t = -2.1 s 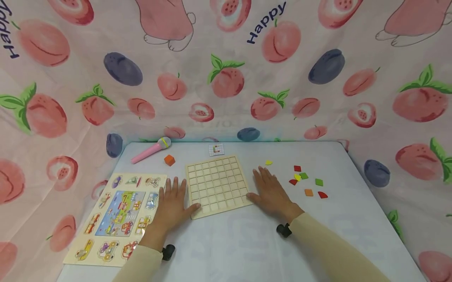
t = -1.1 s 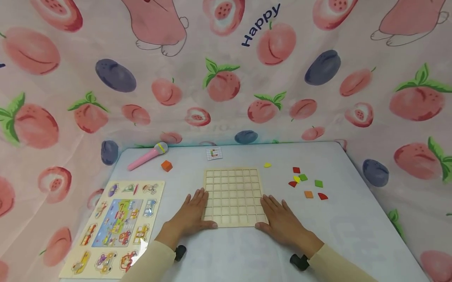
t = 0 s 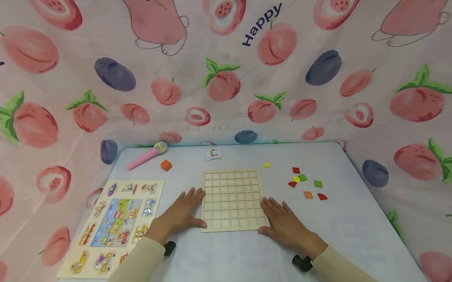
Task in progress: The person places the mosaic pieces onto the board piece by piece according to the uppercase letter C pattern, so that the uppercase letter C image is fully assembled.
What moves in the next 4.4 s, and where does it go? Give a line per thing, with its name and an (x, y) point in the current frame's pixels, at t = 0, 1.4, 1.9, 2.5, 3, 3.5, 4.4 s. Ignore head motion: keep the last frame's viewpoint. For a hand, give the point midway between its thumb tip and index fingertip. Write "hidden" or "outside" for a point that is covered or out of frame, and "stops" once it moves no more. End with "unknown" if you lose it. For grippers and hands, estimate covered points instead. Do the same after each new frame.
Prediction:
yellow mosaic piece: (267, 165) (267, 165) (265, 166) (265, 168) (263, 170) (264, 171) (238, 169)
right hand: (260, 216) (270, 167) (269, 169) (267, 168) (266, 169) (267, 169) (242, 167)

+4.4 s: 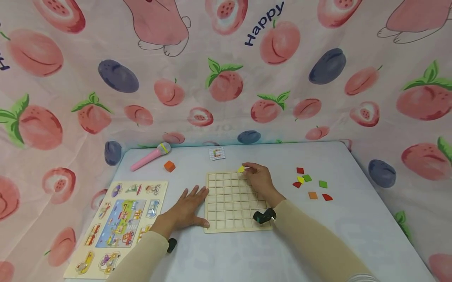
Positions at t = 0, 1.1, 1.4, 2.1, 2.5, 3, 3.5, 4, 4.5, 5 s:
yellow mosaic piece: (242, 169) (228, 179) (228, 182) stops
right hand: (245, 168) (231, 178) (230, 180) (230, 182) (230, 182) (231, 178) (256, 171) (298, 172) (304, 179) (303, 180)

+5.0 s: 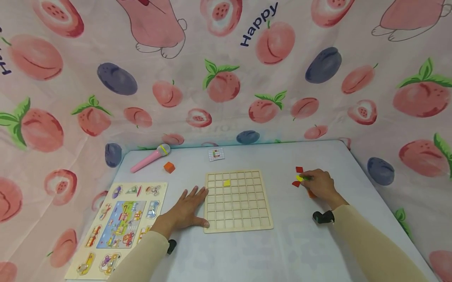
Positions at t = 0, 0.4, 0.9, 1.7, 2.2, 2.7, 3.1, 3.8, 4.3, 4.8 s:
red square mosaic piece: (299, 169) (299, 169) (299, 169) (298, 165) (284, 158) (261, 164) (242, 170) (238, 174) (236, 178) (235, 181)
right hand: (302, 179) (302, 175) (302, 166) (301, 164) (287, 158) (264, 164) (245, 170) (241, 173) (238, 177) (238, 179)

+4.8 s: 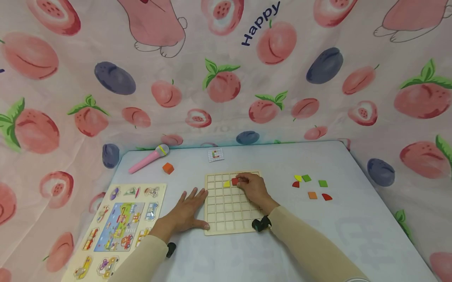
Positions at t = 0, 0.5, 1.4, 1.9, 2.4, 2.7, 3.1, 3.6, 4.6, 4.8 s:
yellow mosaic piece: (298, 178) (298, 178) (298, 178) (298, 178) (298, 178) (298, 178) (298, 178) (298, 178) (293, 172) (290, 171)
right hand: (238, 181) (237, 181) (237, 182) (236, 183) (238, 180) (241, 177) (269, 172) (301, 173) (293, 172) (291, 170)

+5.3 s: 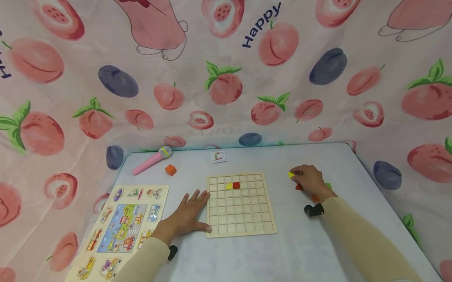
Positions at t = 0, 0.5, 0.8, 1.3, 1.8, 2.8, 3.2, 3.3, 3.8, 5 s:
yellow mosaic piece: (291, 175) (285, 170) (274, 168) (258, 172) (246, 179) (243, 184) stops
right hand: (292, 175) (286, 170) (275, 169) (259, 172) (247, 180) (244, 185) (245, 185) (244, 185) (245, 183) (285, 171)

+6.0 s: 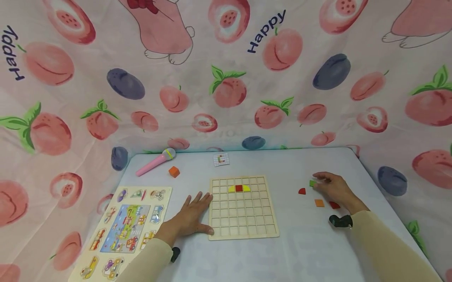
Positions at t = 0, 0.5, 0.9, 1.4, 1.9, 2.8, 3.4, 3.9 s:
green square mosaic piece: (312, 184) (312, 182) (309, 182) (308, 178) (307, 177) (279, 173) (250, 183) (236, 191)
right hand: (314, 180) (312, 182) (311, 182) (309, 178) (310, 176) (281, 174) (253, 183) (239, 191)

